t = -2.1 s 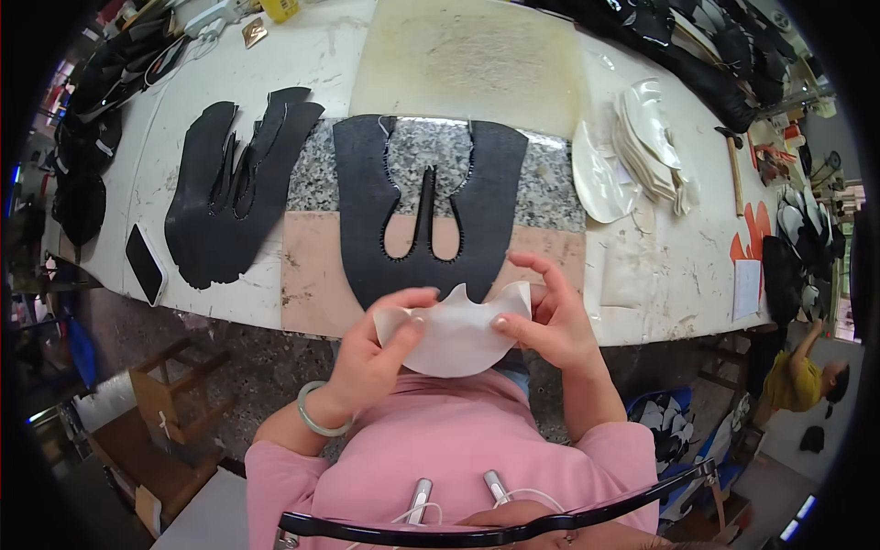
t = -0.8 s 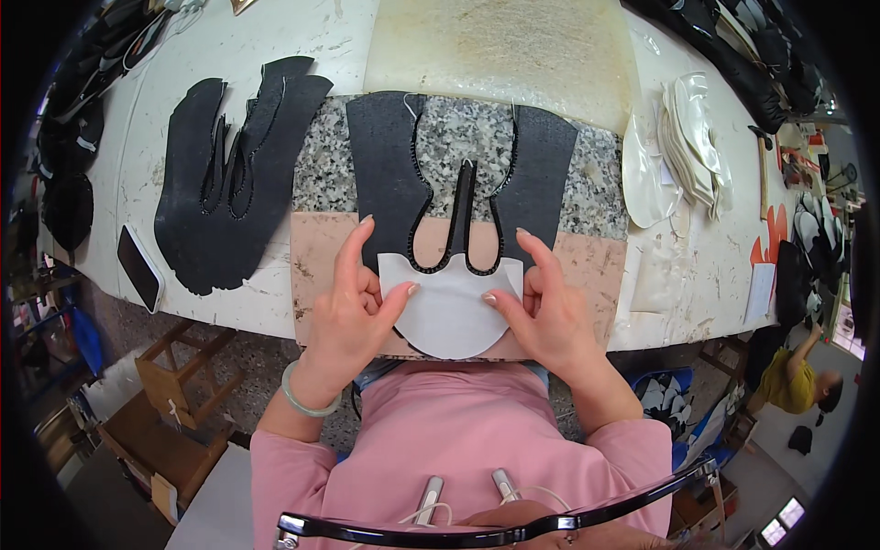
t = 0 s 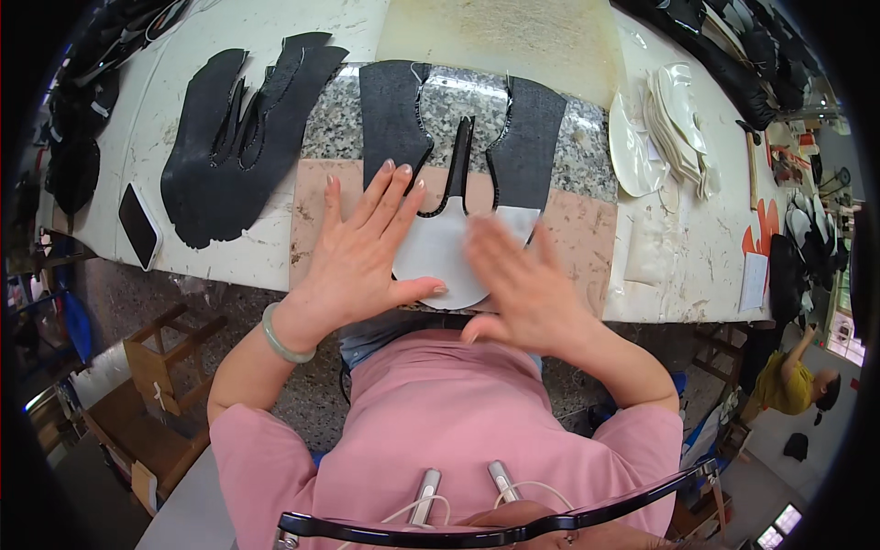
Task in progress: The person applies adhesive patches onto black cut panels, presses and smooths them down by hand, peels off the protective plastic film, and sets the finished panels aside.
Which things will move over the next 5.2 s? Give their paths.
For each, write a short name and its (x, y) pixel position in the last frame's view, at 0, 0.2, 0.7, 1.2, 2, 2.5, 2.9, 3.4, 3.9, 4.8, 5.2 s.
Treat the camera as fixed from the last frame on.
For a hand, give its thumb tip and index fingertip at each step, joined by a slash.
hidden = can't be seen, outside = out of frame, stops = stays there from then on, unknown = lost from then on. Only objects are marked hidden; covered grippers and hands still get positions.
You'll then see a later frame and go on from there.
black cut shoe panel: (457, 176) (457, 176) (457, 176) (457, 176) (457, 176) (457, 176) (457, 176) (457, 176) (462, 206) (461, 232) (460, 236)
white adhesive patch: (447, 256) (447, 256) (447, 256) (447, 256) (447, 256) (447, 256) (447, 256) (447, 256) (422, 295) (452, 334) (449, 334)
white adhesive patch: hidden hidden hidden hidden (423, 268) (628, 198) (674, 186) stops
left hand: (433, 283)/(417, 188) (436, 284)/(411, 189) (441, 315)/(457, 261) (394, 333)/(390, 254) (420, 306)/(400, 244) (429, 298)/(383, 233) (420, 298)/(407, 263) (476, 329)/(487, 331) (452, 331)/(462, 332) (462, 353)/(466, 362) (464, 350)/(468, 355)
right hand: (465, 323)/(483, 229) (434, 303)/(454, 202) (508, 291)/(521, 206) (484, 347)/(473, 293) (450, 336)/(459, 332) (715, 150)/(719, 135) (711, 172)/(731, 157) (406, 312)/(390, 220) (459, 316)/(437, 296) (490, 350)/(479, 335) (491, 350)/(482, 330)

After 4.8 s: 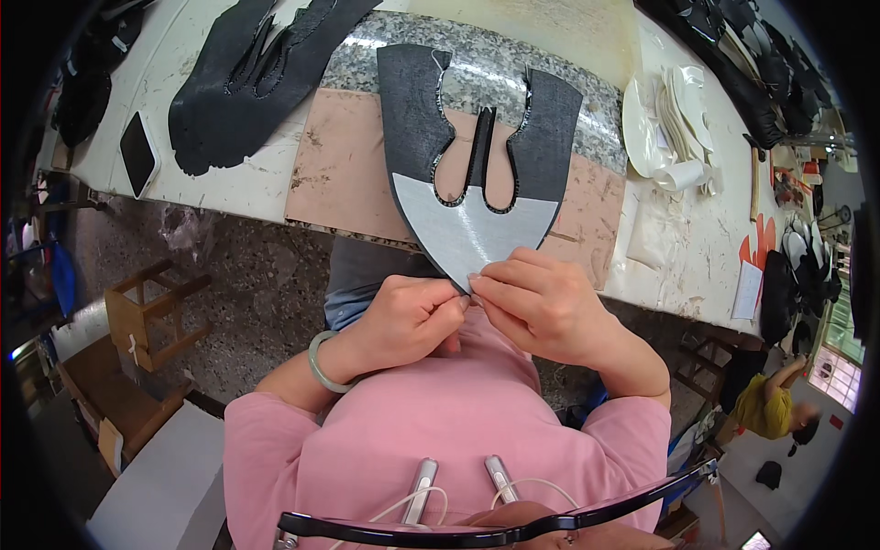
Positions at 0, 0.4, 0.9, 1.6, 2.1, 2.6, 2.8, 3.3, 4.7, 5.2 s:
black cut shoe panel: (477, 168) (475, 170) (477, 173) (500, 203) (473, 244) (470, 200) (510, 198) outside hidden hidden
black cut shoe panel: (247, 85) (247, 85) (247, 85) (247, 85) (247, 85) (247, 85) (247, 85) (247, 85) (247, 85) (268, 58)
white adhesive patch: (470, 236) (468, 230) (471, 233) (463, 256) (478, 285) (445, 265) (514, 286) hidden hidden hidden
white adhesive patch: (681, 175) (681, 175) (681, 175) (681, 175) (681, 175) (681, 175) (681, 175) (681, 175) (713, 194) (627, 239)
clear plastic film: hidden hidden hidden hidden (518, 245) (605, 281) hidden hidden hidden hidden
left hand: (460, 304)/(462, 316) (464, 299)/(466, 306) (464, 314)/(455, 315) (447, 293)/(453, 278) (429, 304)/(421, 297) (418, 285)/(434, 287) (444, 289)/(467, 285) (230, 96)/(252, 94) (245, 112)/(204, 113) (195, 87)/(185, 80)
right hand: (491, 303)/(481, 284) (493, 302)/(486, 277) (493, 298)/(489, 288) (473, 326)/(480, 310) (546, 227)/(569, 226) (631, 325)/(625, 284) (592, 383)/(597, 327) unknown

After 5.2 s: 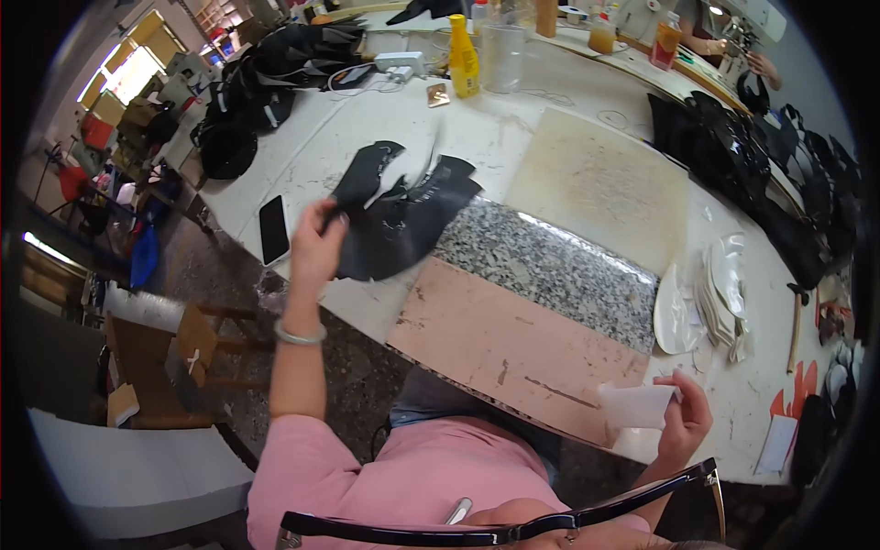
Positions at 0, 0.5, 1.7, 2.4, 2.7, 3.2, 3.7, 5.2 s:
black cut shoe panel: (399, 213) (528, 198) (555, 321) stops
white adhesive patch: (637, 406) (613, 462) (540, 384) (542, 375) (541, 376) (543, 374) (526, 370) (526, 370)
left hand: (342, 214)/(334, 203) (514, 210)/(527, 197) (505, 363)/(512, 359) (509, 366)/(502, 315) (509, 365)/(503, 315) (509, 365)/(511, 312) (494, 378)/(511, 362) (479, 430)/(512, 382)
right hand: (671, 403)/(671, 385) (630, 453)/(641, 434) (583, 381)/(599, 343) (584, 372)/(609, 335) (583, 371)/(609, 334) (585, 375)/(612, 334) (528, 400)/(538, 359) (510, 419)/(535, 353)

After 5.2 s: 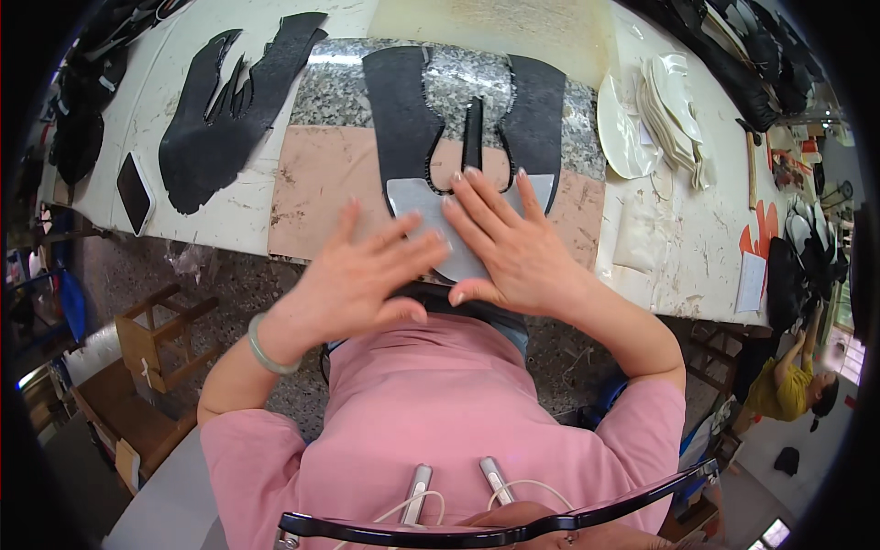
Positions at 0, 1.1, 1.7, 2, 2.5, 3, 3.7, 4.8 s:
black cut shoe panel: (470, 158) (437, 194) (436, 197) (431, 180) (433, 176) (430, 203) (428, 203) (416, 237)
white adhesive patch: (447, 227) (439, 260) (418, 267) (401, 262) (404, 262) (436, 266) (446, 255) (403, 302)
left hand: (420, 321)/(437, 247) (419, 314)/(430, 333) (421, 299)/(422, 316) (421, 301)/(424, 316) (423, 304)/(428, 318) (436, 328)/(449, 318) (448, 313)/(446, 305) (400, 311)/(410, 298)
right hand: (452, 296)/(456, 203) (446, 329)/(436, 315) (445, 328)/(442, 253) (417, 301)/(406, 234) (393, 295)/(369, 242) (476, 322)/(457, 307) (478, 319)/(469, 297) (431, 348)/(434, 293)

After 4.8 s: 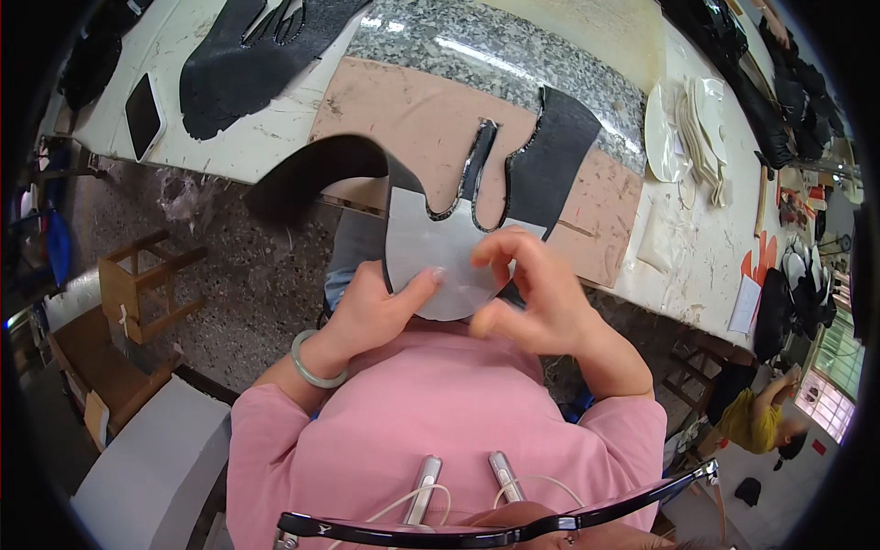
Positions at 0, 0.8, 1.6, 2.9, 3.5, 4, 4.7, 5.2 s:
black cut shoe panel: (465, 195) (464, 173) outside hidden hidden hidden hidden hidden
black cut shoe panel: (261, 55) (261, 55) (261, 55) (459, 17) (523, 113) stops
white adhesive patch: hidden hidden hidden hidden hidden hidden (719, 158) (761, 219)
glossy cream backing sheet: (663, 137) (663, 137) (663, 137) (668, 143) (665, 116) (675, 163) (737, 152) (737, 152)
cream backing sheet: hidden hidden hidden hidden hidden hidden (724, 197) (742, 188)
left hand: (436, 271)/(444, 261) (423, 262)/(428, 221) (271, 57)/(278, 47) (459, 107)/(459, 37) (563, 161)/(572, 121) (581, 137)/(584, 108) (694, 215)/(725, 202) (714, 155)/(732, 167)
right hand: (477, 313)/(483, 255) (637, 328)/(613, 298) unknown

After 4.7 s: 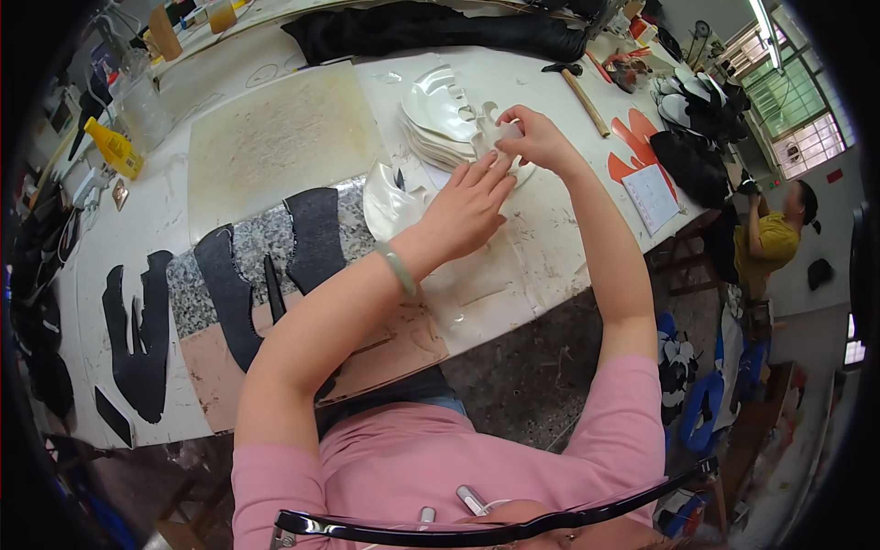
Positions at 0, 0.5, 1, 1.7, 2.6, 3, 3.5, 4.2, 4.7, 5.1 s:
white adhesive patch: (490, 131) (558, 143) (562, 165) (438, 259) (436, 215) (257, 290) (324, 391) (305, 363) stops
cream backing sheet: (506, 168) (502, 150) (467, 199) (454, 181) (590, 72) (426, 188) stops
left hand: (496, 212)/(509, 171) (452, 155)/(473, 147) (464, 214)/(475, 162) (406, 262)/(418, 253) (422, 225)/(422, 217) (257, 280)/(254, 250) (286, 383)/(287, 362) (266, 357)/(240, 326) stops
right hand: (502, 143)/(503, 127) (577, 135)/(585, 102) (590, 160)/(602, 117) (491, 222)/(486, 171) (639, 52)/(662, 27) (380, 268)/(382, 199) (347, 358)/(340, 317) (333, 345)/(338, 279) stops

